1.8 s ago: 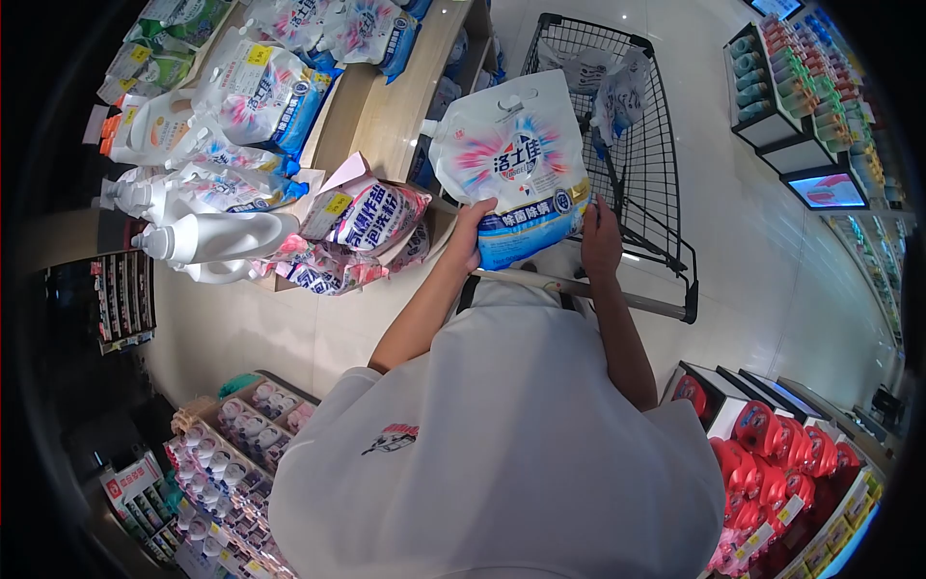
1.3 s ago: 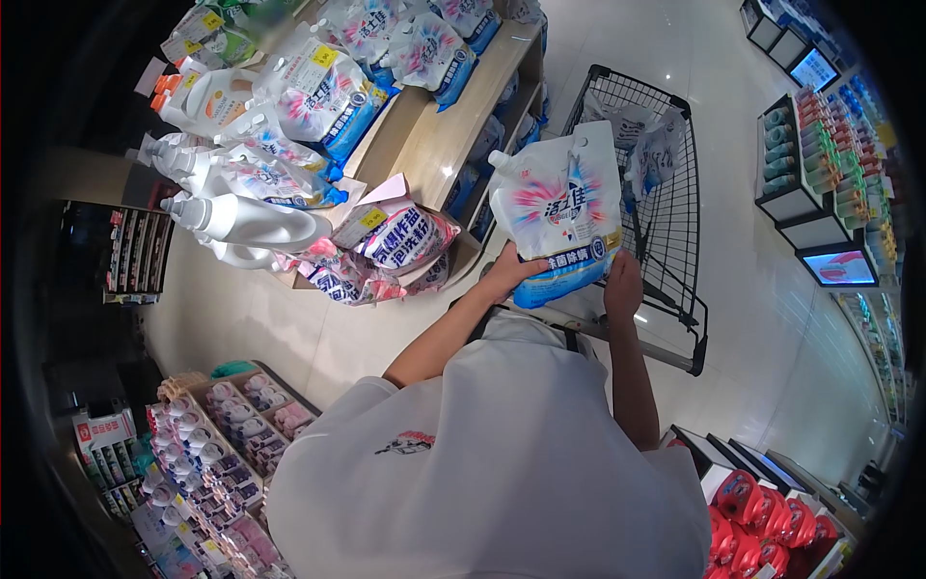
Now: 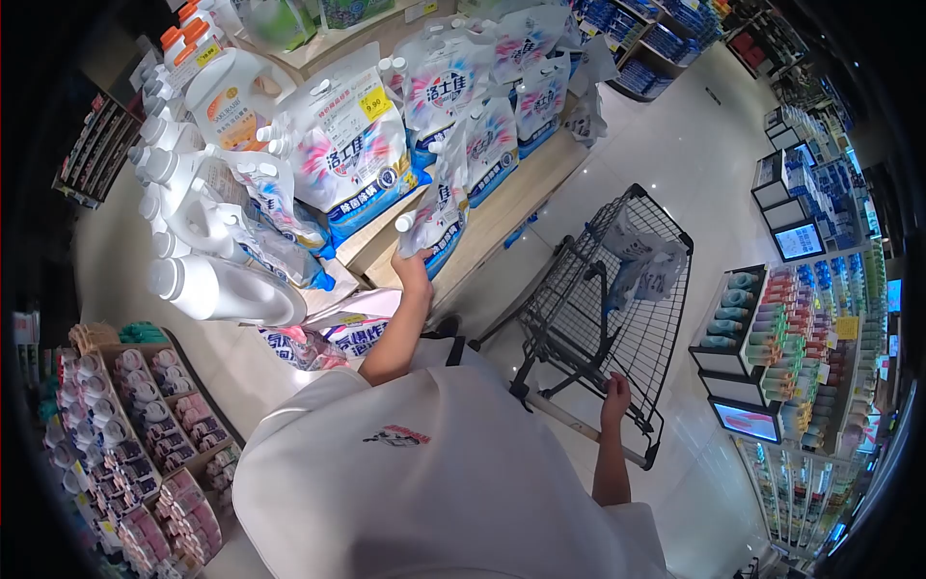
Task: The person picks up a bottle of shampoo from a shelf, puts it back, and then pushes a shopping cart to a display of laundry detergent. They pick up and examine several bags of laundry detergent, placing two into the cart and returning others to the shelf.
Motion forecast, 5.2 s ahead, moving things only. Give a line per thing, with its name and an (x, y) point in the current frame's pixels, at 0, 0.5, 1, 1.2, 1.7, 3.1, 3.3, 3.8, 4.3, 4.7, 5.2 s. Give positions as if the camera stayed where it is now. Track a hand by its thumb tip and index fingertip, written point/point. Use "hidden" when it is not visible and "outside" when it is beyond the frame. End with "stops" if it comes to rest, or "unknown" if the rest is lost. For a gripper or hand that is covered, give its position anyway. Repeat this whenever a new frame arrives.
black wire shopping cart: (605, 316) (605, 316) (605, 316) (605, 316) (605, 316) (683, 299) (697, 307) (690, 314) (681, 350) (676, 355) (681, 341)
white and blue detergent pouch: (438, 206) (416, 214) (409, 221) (411, 219) (411, 210) stops
white and blue detergent pouch: (625, 239) (625, 239) (625, 239) (625, 239) (625, 239) (625, 239) (625, 239) (625, 239) (625, 239) (625, 239) (570, 328)
left hand: (431, 250)/(417, 233) (407, 247)/(389, 256) (390, 248)/(378, 247) (396, 251)/(381, 259) (407, 241)/(392, 253) (648, 375)/(647, 350) (649, 391)/(656, 365) (637, 370)/(641, 354) (639, 341)/(643, 317) (612, 324)/(610, 300) (582, 346)/(586, 323)
right hand: (614, 378)/(611, 374) (619, 369)/(614, 366) (626, 358)/(621, 357) (629, 355)/(624, 353) (621, 347)/(616, 345) (689, 348)/(695, 346) (668, 323)/(679, 318) (646, 328)/(650, 324) (640, 391)/(642, 392) (652, 411)/(653, 408) (612, 336)/(613, 334)

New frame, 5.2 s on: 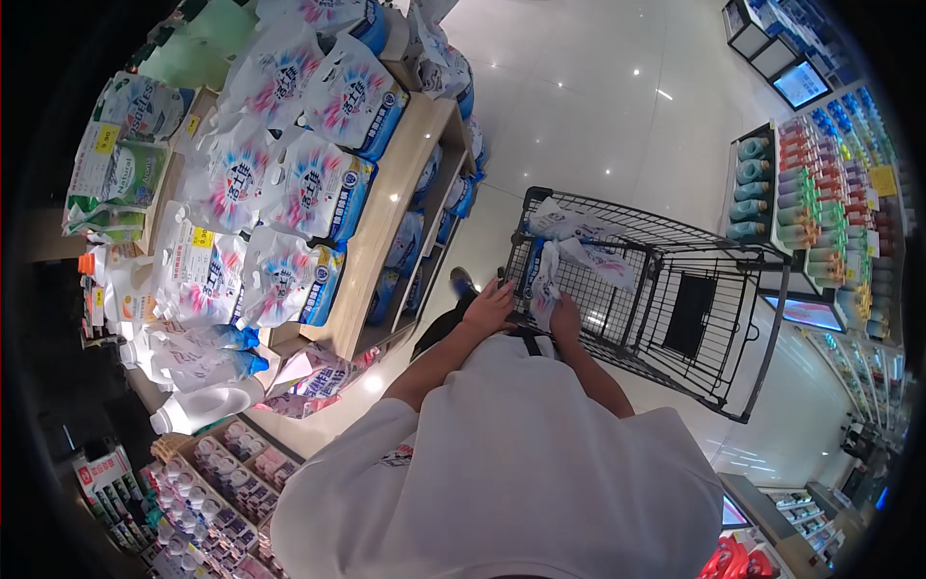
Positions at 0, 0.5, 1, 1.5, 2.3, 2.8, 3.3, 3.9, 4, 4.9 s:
black wire shopping cart: (634, 289) (592, 233) stops
white and blue detergent pouch: (543, 282) (520, 211) (464, 166) (427, 187) (416, 194) (380, 197) (343, 192) (337, 208) (336, 218) (305, 291)
left hand: (514, 327)/(512, 298) (499, 262)/(490, 241) (483, 200)/(470, 161) (429, 206)/(431, 177) (406, 215)/(419, 216) (376, 212)/(394, 214) (334, 221)/(356, 220) (350, 257)/(343, 239) (349, 266)/(336, 247) (323, 322)/(319, 319)
right hand: (556, 299)/(561, 293) (556, 227)/(555, 224) (537, 156)/(535, 156) (493, 104)/(473, 128) (484, 149)/(477, 126) (445, 128)/(433, 109) (420, 227)/(430, 208) (435, 243)/(442, 233) (420, 247)/(425, 237) (352, 274)/(350, 265)

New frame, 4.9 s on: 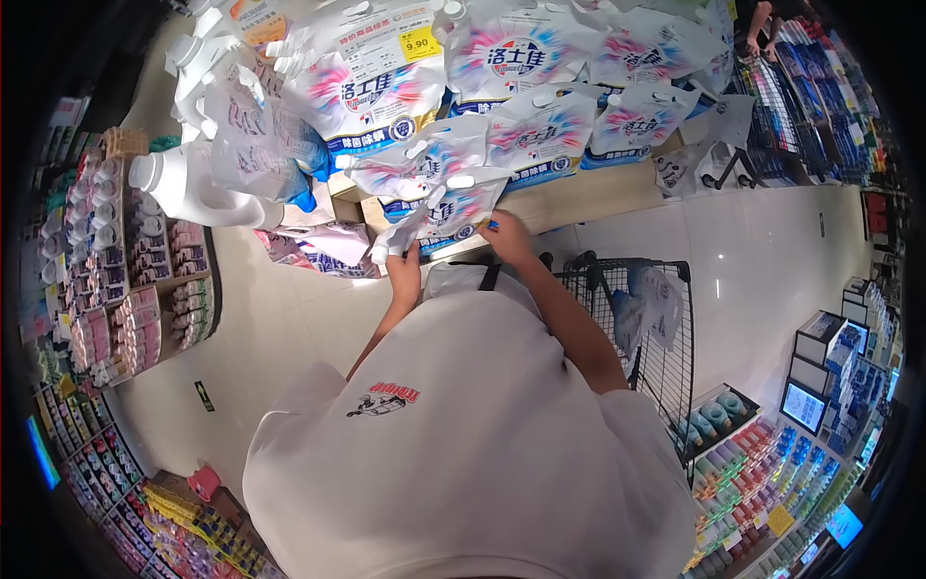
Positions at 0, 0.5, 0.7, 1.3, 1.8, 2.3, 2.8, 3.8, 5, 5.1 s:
white and blue detergent pouch: (446, 214) (428, 228) (427, 226) (419, 220) (436, 232) stops
white and blue detergent pouch: (628, 321) (628, 321) (628, 321) (628, 321) (628, 321) (588, 354) (584, 355) (585, 350) (658, 360) (653, 363)
left hand: (415, 241)/(409, 231) (408, 245)/(397, 243) (413, 243)/(401, 255) (407, 257)/(383, 264) (517, 275)/(515, 244) (511, 272)/(509, 244) (486, 271)/(476, 251) (501, 286)/(502, 267) (614, 428)/(646, 391) (617, 436)/(653, 393)
right hand: (478, 231)/(482, 219) (537, 241)/(543, 227) (590, 283)/(597, 275) (592, 379)/(587, 379) (605, 395)/(599, 394) (572, 379)/(580, 374) (574, 382)/(578, 372) (597, 374)/(601, 371) (679, 429)/(682, 426) (677, 429)/(682, 427)

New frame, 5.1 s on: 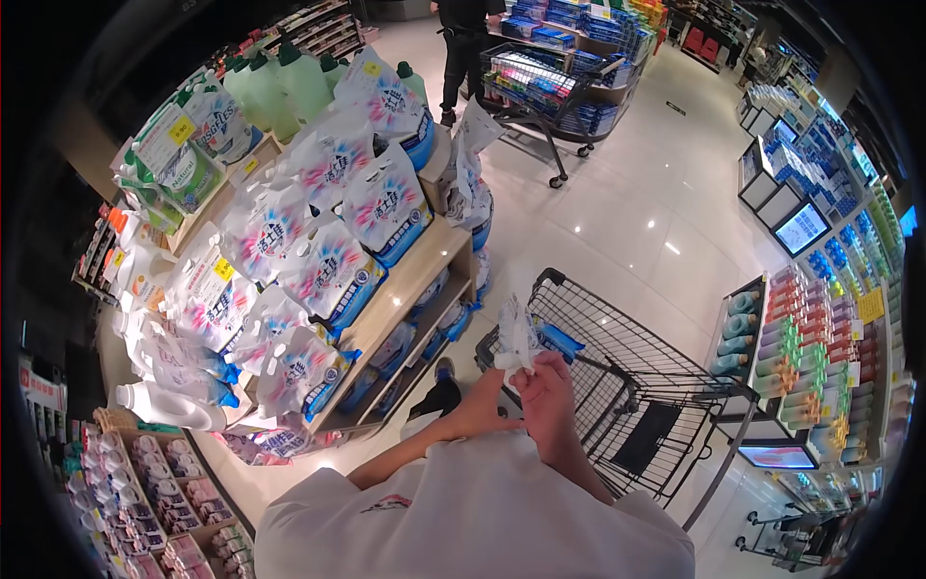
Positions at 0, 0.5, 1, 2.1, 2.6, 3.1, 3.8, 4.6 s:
white and blue detergent pouch: (517, 342) (464, 327) (454, 348) (422, 304) (362, 266) (350, 279) stops
white and blue detergent pouch: (556, 342) (556, 342) (556, 342) (556, 342) (556, 342) (556, 342) (556, 342) (536, 360)
left hand: (520, 422)/(515, 361) (482, 392)/(472, 367) (433, 383)/(438, 370) (403, 332)/(409, 321) (348, 302)/(346, 297) (335, 308)/(329, 305) (339, 307)/(342, 307) (403, 375)/(404, 375)
right hand: (537, 364)/(538, 357) (471, 383)/(464, 374) (520, 365)/(521, 349) (474, 331)/(481, 324) (402, 283)/(403, 259) (384, 295)/(383, 277) (436, 288)/(440, 268) (527, 392)/(538, 386)

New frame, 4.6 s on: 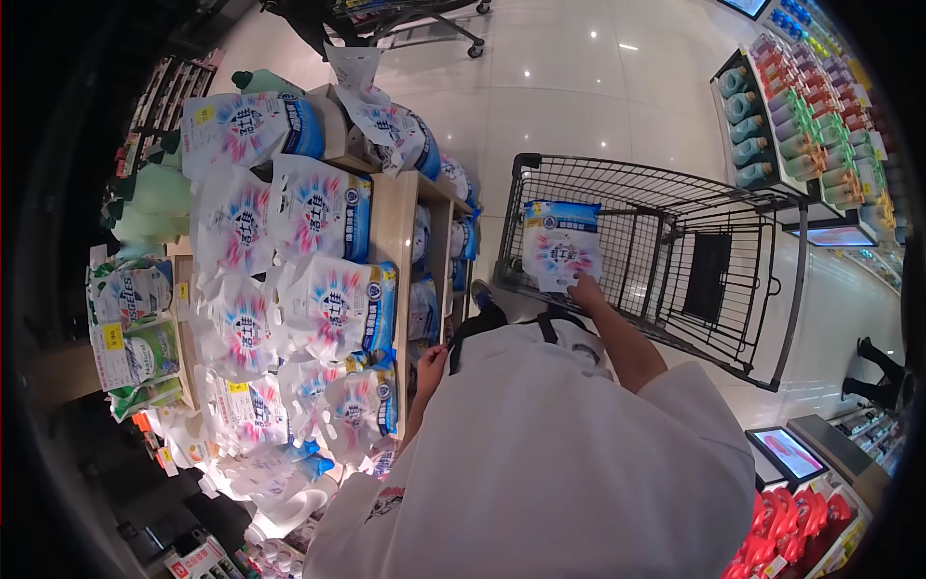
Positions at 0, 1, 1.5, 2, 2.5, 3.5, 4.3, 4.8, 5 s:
white and blue detergent pouch: (560, 246) (560, 248) (560, 246) (557, 248) (555, 244) (565, 268) (521, 273) (499, 281) (472, 289)
left hand: (443, 348)/(445, 346) (456, 424)/(459, 425) (459, 430)/(462, 431) (460, 438)/(463, 439) (463, 434)/(466, 435) (531, 310)/(486, 260) (478, 310)/(485, 302) (449, 318)/(458, 309) (435, 326)/(438, 316)
right hand: (568, 290)/(576, 276) (580, 298)/(593, 278) (577, 292)/(589, 280) (584, 273)/(579, 277) (580, 268)/(576, 270) (614, 270)/(609, 256) (595, 282)/(578, 276) (568, 330)/(553, 297) (540, 365)/(528, 320)

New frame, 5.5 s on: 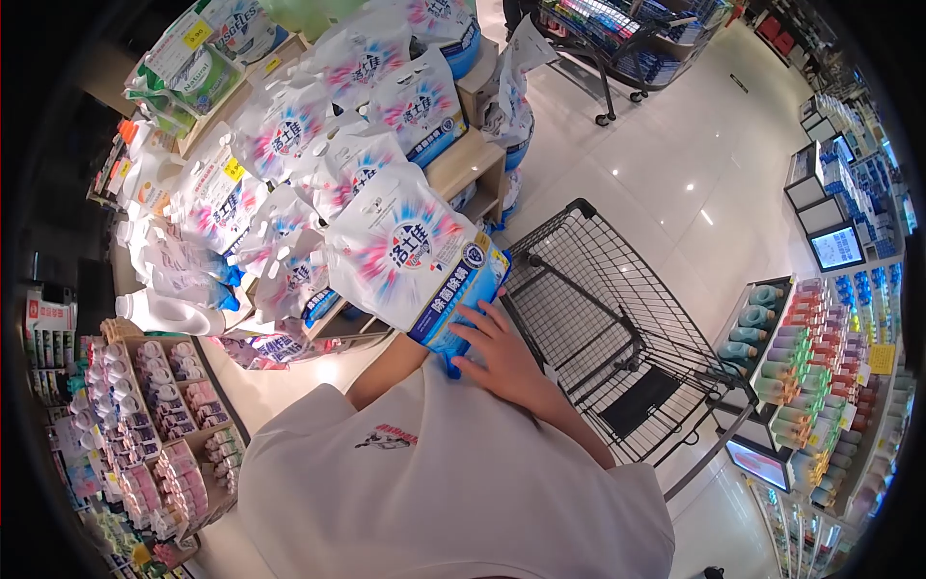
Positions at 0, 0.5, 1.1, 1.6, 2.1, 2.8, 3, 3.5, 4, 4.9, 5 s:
black wire shopping cart: (608, 333) (608, 333) (608, 333) (608, 333) (608, 333) (608, 333) (608, 333) (645, 328) (671, 260) (655, 173) (656, 169)
white and blue detergent pouch: (415, 261) (465, 263) (485, 179) (465, 129) (464, 141) (430, 131) stops
left hand: (449, 273)/(475, 274) (466, 257)/(486, 260) (428, 194)/(438, 195) (407, 186)/(429, 200) (406, 183)/(421, 191) (486, 216)/(490, 220) (520, 268)/(524, 264) (539, 273)/(545, 261) (564, 252)/(572, 239) (572, 222)/(589, 209) (576, 214)/(590, 203)
right hand: (459, 364)/(455, 329) (453, 332)/(500, 275) (456, 220)/(470, 205) (439, 154)/(459, 141) (439, 185)/(449, 151) (546, 295)/(563, 290) (571, 381)/(583, 378) (594, 369)/(595, 372) (647, 323)/(657, 320) (635, 236)/(641, 228) (634, 239)/(639, 234)

